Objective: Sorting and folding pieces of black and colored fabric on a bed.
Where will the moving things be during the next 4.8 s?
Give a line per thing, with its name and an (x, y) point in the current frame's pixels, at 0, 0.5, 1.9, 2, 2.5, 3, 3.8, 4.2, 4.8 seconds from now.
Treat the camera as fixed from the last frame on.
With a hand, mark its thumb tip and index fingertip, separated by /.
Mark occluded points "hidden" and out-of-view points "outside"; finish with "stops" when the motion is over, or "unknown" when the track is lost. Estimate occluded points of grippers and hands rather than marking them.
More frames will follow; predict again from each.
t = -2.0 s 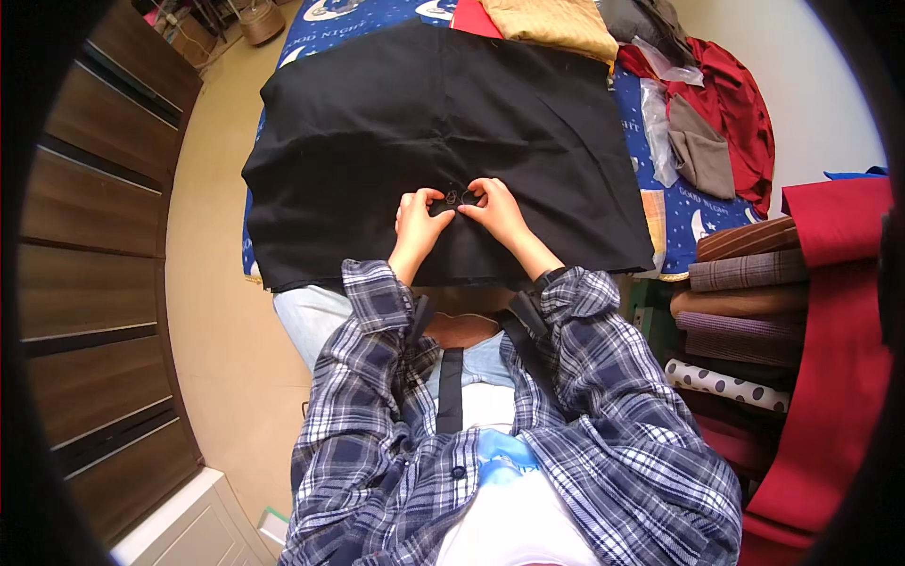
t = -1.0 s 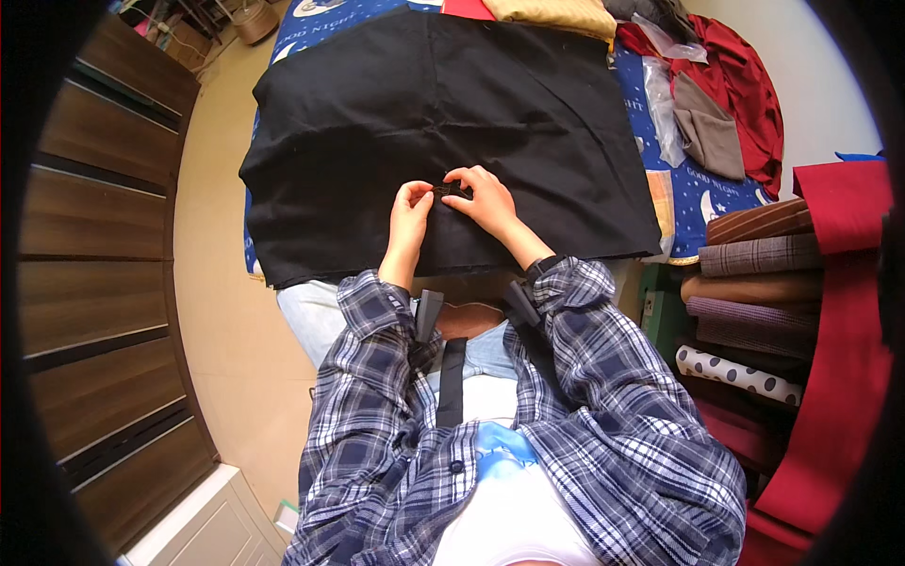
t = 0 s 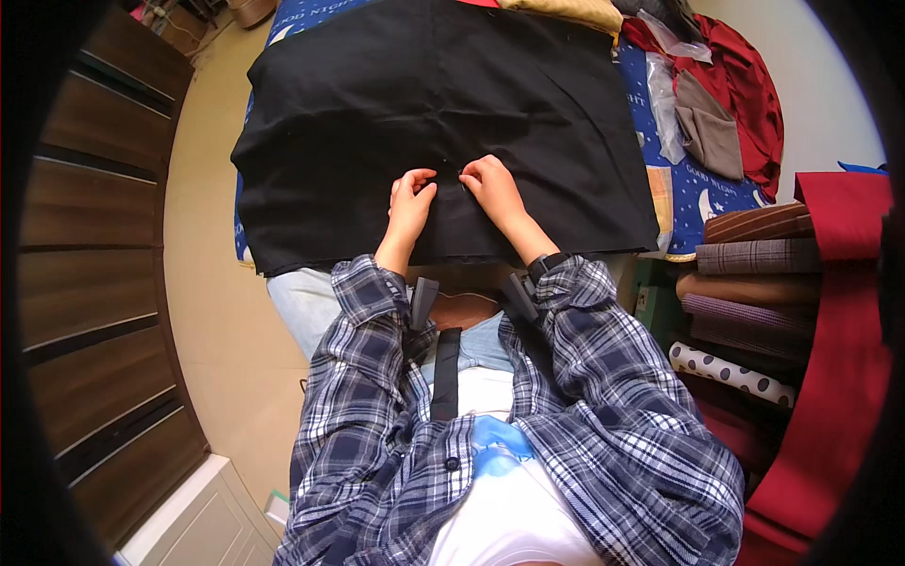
large black fabric: (443, 127) (443, 127) (443, 127) (443, 127) (443, 127) (445, 133) (435, 134) (433, 129) (397, 51)
right hand: (461, 181)/(467, 174) (478, 183)/(473, 188) (524, 246)/(524, 228) (547, 246)/(537, 213) (524, 257)/(497, 228) (538, 226)/(528, 220) (688, 73)/(682, 53) (610, 194)/(600, 179) unknown

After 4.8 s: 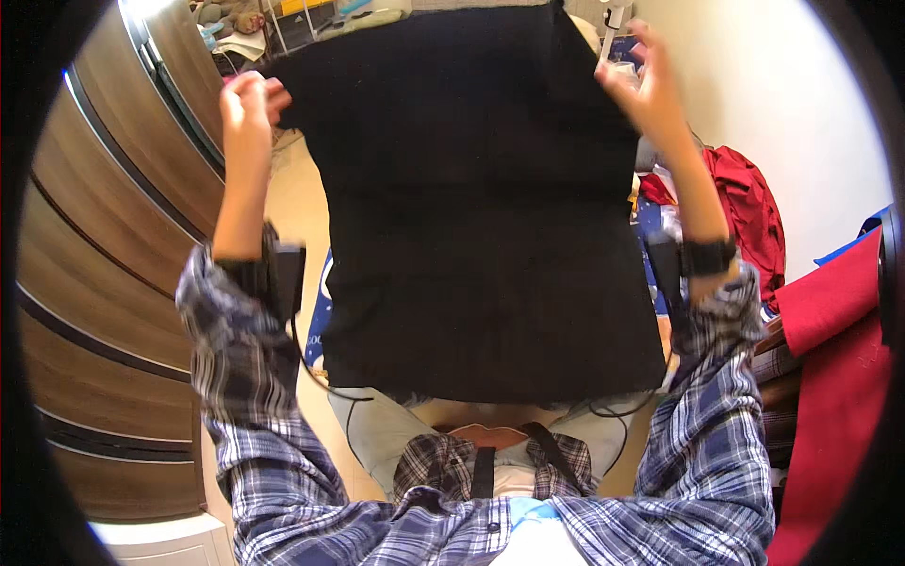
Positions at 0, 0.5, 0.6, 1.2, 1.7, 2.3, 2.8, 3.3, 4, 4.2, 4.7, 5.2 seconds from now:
large black fabric: (481, 205) (505, 267) (507, 266) (510, 268) (507, 275) (503, 274) (501, 276) (505, 280) (516, 279) (510, 281) (508, 276) (501, 269)
left hand: (261, 84)/(261, 81) (347, 347)/(334, 345) (350, 347)/(340, 348) (325, 331)/(328, 339) (286, 320)/(292, 329) (286, 252)/(297, 237) (304, 337)/(300, 340) (344, 354)/(343, 351) (316, 333)/(316, 335) (316, 345)/(317, 353) (324, 346)/(327, 349) (305, 335)/(313, 345)
right hand: (620, 79)/(636, 45) (641, 367)/(664, 344) (643, 365)/(663, 354) (675, 339)/(678, 343) (689, 340)/(690, 344) (548, 382)/(550, 345) (647, 368)/(644, 354) (669, 367)/(666, 351) (691, 318)/(689, 311) (667, 370)/(664, 362) (662, 369)/(657, 365) (666, 356)/(662, 366)

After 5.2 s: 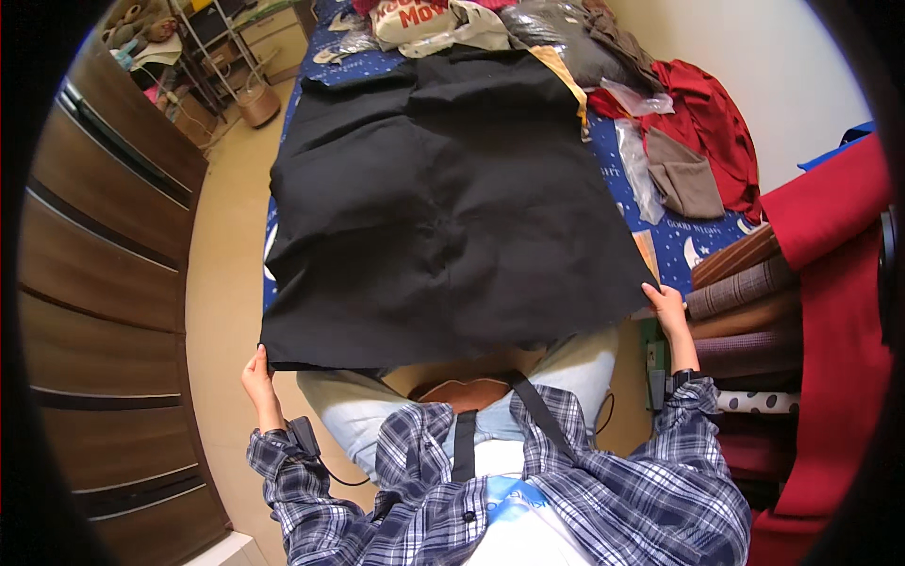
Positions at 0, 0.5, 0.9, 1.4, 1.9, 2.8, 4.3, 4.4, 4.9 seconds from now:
large black fabric: (443, 219) (418, 113) (426, 190) (461, 272) (470, 286) (508, 295) (480, 250) stops
left hand: (259, 344)/(270, 351) (87, 228)/(96, 224) (64, 296)/(73, 282) (185, 377)/(189, 367) (146, 418)/(143, 396) (235, 430)/(228, 419) (289, 345)/(288, 353) (281, 339)/(278, 346) (272, 337)/(271, 335)
right hand: (646, 280)/(644, 291) (760, 85)/(751, 81) (804, 156)/(793, 152) (753, 234)/(751, 223) (777, 255)/(773, 247) (752, 290)/(749, 281) (669, 233)/(670, 235) (676, 222)/(680, 227) (679, 216)/(676, 223)

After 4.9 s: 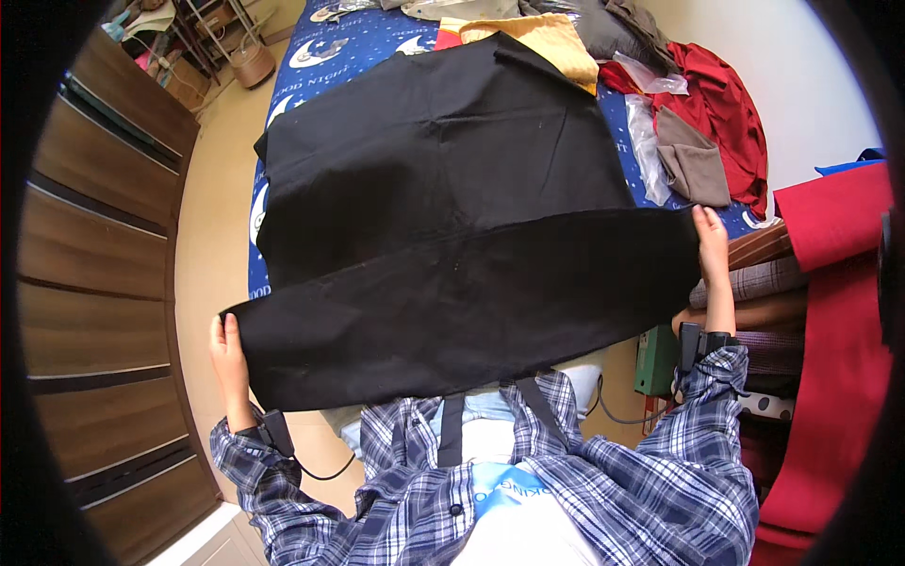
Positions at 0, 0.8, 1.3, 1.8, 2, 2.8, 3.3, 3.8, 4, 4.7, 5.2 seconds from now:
large black fabric: (455, 224) (457, 229) (451, 226) (461, 255) (462, 278) (467, 279) (463, 278) (466, 275) (464, 300) (469, 287) (471, 286)
left hand: (230, 317)/(232, 313) (283, 363)/(289, 365) (263, 353)/(273, 350) (250, 367)/(261, 364) (279, 399)/(289, 399) (279, 412)/(286, 398) (277, 434)/(283, 413) (275, 436)/(282, 417) (276, 432)/(283, 413) (279, 400)/(295, 396) (285, 407)/(296, 397)
right hand: (696, 210)/(690, 217) (658, 294)/(657, 291) (688, 261)/(686, 267) (715, 287)/(707, 288) (704, 349)/(698, 349) (577, 211)/(572, 189) (609, 180)/(604, 191) (640, 158)/(642, 149) (646, 172)/(644, 169) (636, 330)/(638, 338) (631, 330)/(636, 317)

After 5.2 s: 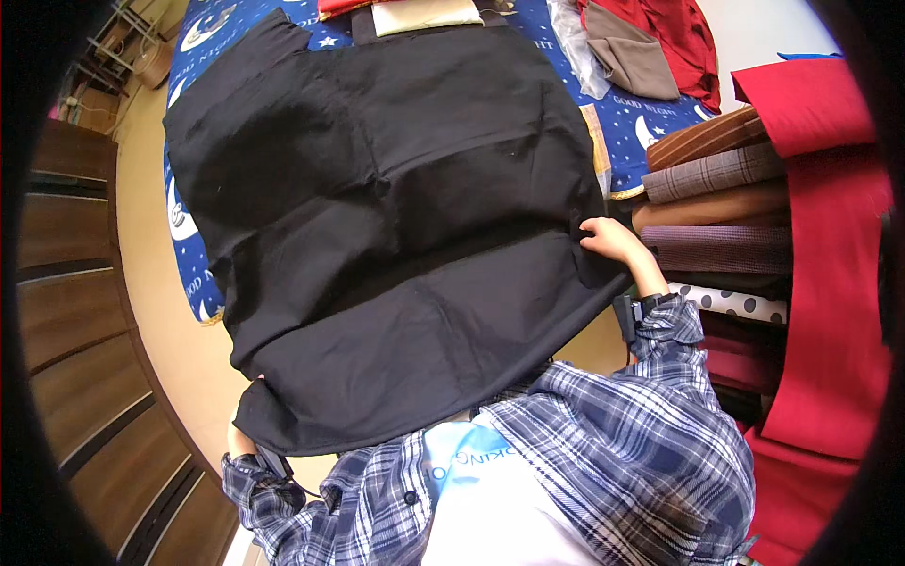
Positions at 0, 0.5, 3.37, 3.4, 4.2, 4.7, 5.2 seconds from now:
large black fabric: (393, 226) (397, 239) (409, 182) (409, 183) (421, 185) (416, 182) (422, 207)
left hand: (250, 405)/(256, 390) (186, 388)/(178, 367) (178, 216)/(186, 209) (181, 215)/(190, 208) (256, 352)/(265, 341) (263, 367)/(264, 351) (259, 378)/(267, 370)
right hand: (582, 244)/(585, 227) (677, 183)/(674, 188) (667, 40)/(664, 42) (663, 40)/(662, 43) (678, 232)/(684, 225) (661, 248)/(660, 242) (684, 237)/(687, 247)

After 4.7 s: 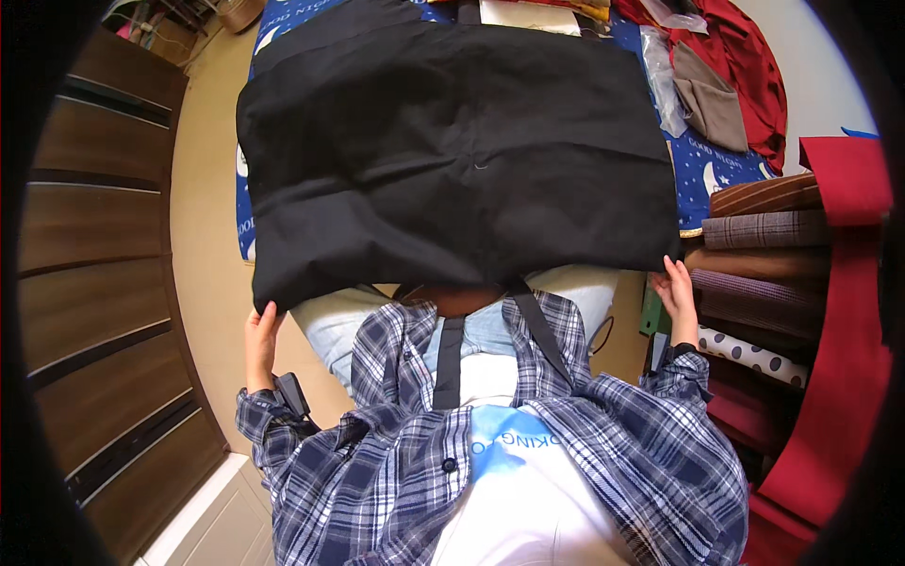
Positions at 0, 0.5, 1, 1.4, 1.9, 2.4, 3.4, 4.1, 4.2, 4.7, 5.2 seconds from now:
large black fabric: (455, 156) (459, 173) (456, 170) (460, 172) (460, 174) (461, 178) (457, 179) (455, 182) (459, 180) (455, 181) (451, 182)
left hand: (269, 305)/(273, 293) (261, 316)/(271, 314) (267, 317)/(274, 308) (277, 322)/(277, 319) (428, 279)/(423, 230) (372, 329)/(368, 301) (361, 322)/(359, 323) (289, 345)/(288, 314) (281, 347)/(273, 325) (274, 313)/(286, 320) (195, 261)/(200, 240)
right hand: (666, 257)/(665, 255) (687, 247)/(690, 257) (663, 260)/(657, 268) (664, 255)/(664, 260) (478, 274)/(464, 239) (534, 316)/(519, 293) (535, 300)/(535, 297) (665, 282)/(665, 263) (674, 282)/(674, 276) (669, 243)/(658, 241) (742, 188)/(731, 181)

